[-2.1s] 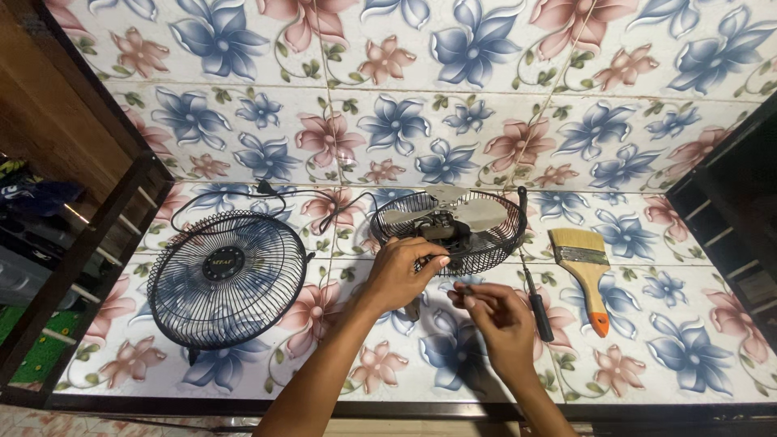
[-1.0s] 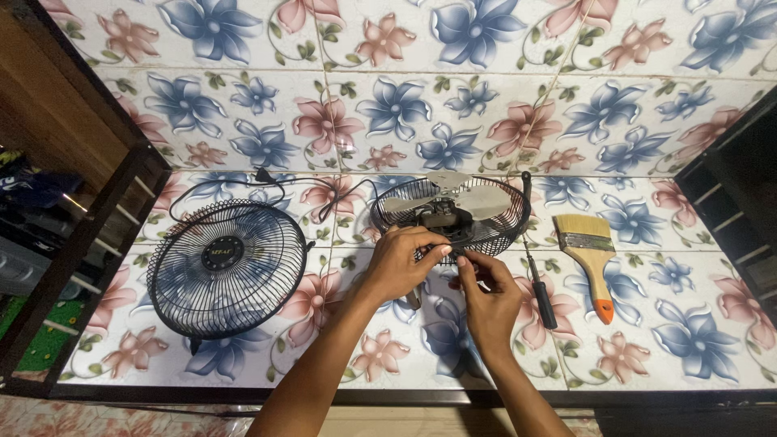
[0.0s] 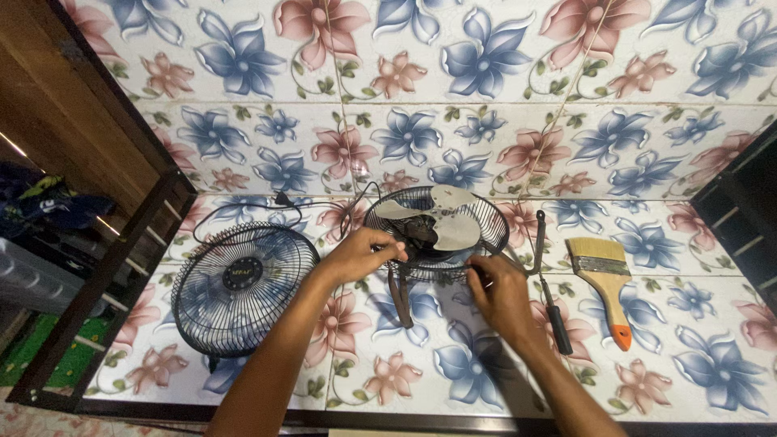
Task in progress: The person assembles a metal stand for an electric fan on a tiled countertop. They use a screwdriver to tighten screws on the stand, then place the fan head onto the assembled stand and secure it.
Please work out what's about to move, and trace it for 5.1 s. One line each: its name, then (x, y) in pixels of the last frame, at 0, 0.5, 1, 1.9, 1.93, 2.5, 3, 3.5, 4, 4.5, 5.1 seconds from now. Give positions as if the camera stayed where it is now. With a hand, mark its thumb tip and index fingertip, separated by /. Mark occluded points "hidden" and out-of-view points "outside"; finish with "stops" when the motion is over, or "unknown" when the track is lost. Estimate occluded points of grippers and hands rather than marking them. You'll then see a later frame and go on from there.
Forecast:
fan head with grey blades and black rear grille: (436, 231) (413, 232) (414, 231) (407, 232) (405, 233) (404, 237) (405, 228) (389, 227) (379, 226) stops
left hand: (402, 251)/(404, 258) (371, 239)/(322, 226) (384, 272)/(343, 239) (481, 284)/(469, 249) (480, 282)/(467, 246) (447, 279)/(454, 259) (439, 237)/(442, 229) (405, 229)/(408, 225) (394, 232)/(397, 227) stops
right hand: (468, 271)/(470, 260) (414, 289)/(415, 278) (488, 224)/(490, 251) (432, 309)/(427, 309) (441, 306)/(433, 311) (484, 306)/(471, 316) (479, 251)/(467, 257) (441, 247)/(437, 231) (422, 248)/(424, 236) (422, 241)/(420, 230) (420, 239)/(422, 231)

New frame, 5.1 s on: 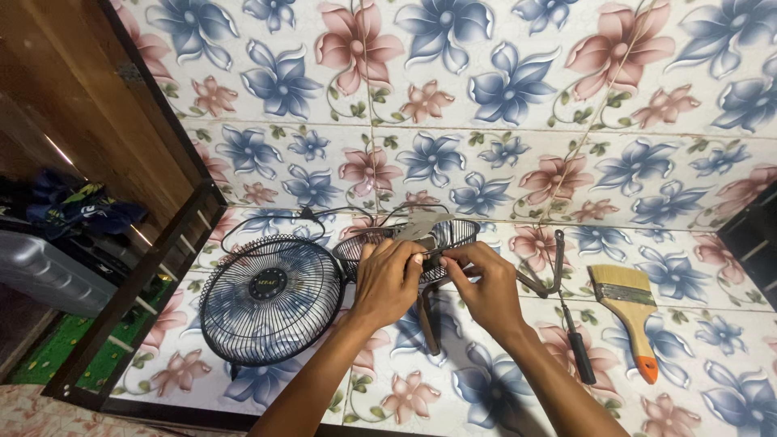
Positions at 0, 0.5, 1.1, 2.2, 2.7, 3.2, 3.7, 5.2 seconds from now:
left hand: (420, 259)/(421, 254) (437, 276)/(421, 260) (434, 276)/(424, 267) (431, 277)/(428, 269) (426, 278)/(430, 273) stops
right hand: (445, 262)/(447, 255) (444, 270)/(441, 266) (442, 272)/(464, 230) (443, 286)/(446, 265) (445, 289)/(448, 279) (445, 295)/(450, 294) (449, 291)/(451, 279) (445, 289)/(446, 287)

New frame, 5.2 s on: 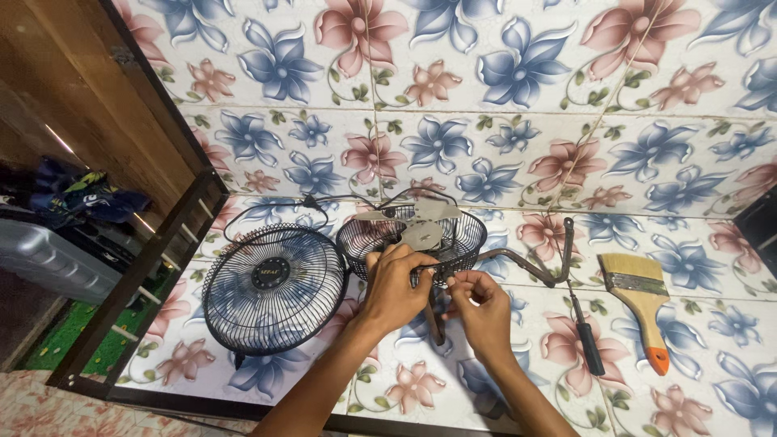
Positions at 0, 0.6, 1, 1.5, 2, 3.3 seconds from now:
fan head with grey blades and black rear grille: (412, 240) (410, 241) (410, 238) (410, 234) (412, 236) (435, 254)
bent dark metal fan stand: (493, 252) (493, 252) (493, 252) (493, 252) (493, 252) (508, 311)
left hand: (431, 273)/(435, 265) (440, 284)/(433, 270) (440, 281)/(431, 271) (441, 280)/(433, 270) (445, 276)/(437, 263) (492, 307)/(484, 302)
right hand: (451, 281)/(452, 279) (450, 278)/(453, 269) (450, 279)/(448, 270) (451, 280)/(448, 267) (537, 264)/(550, 250) (504, 317)/(510, 313)

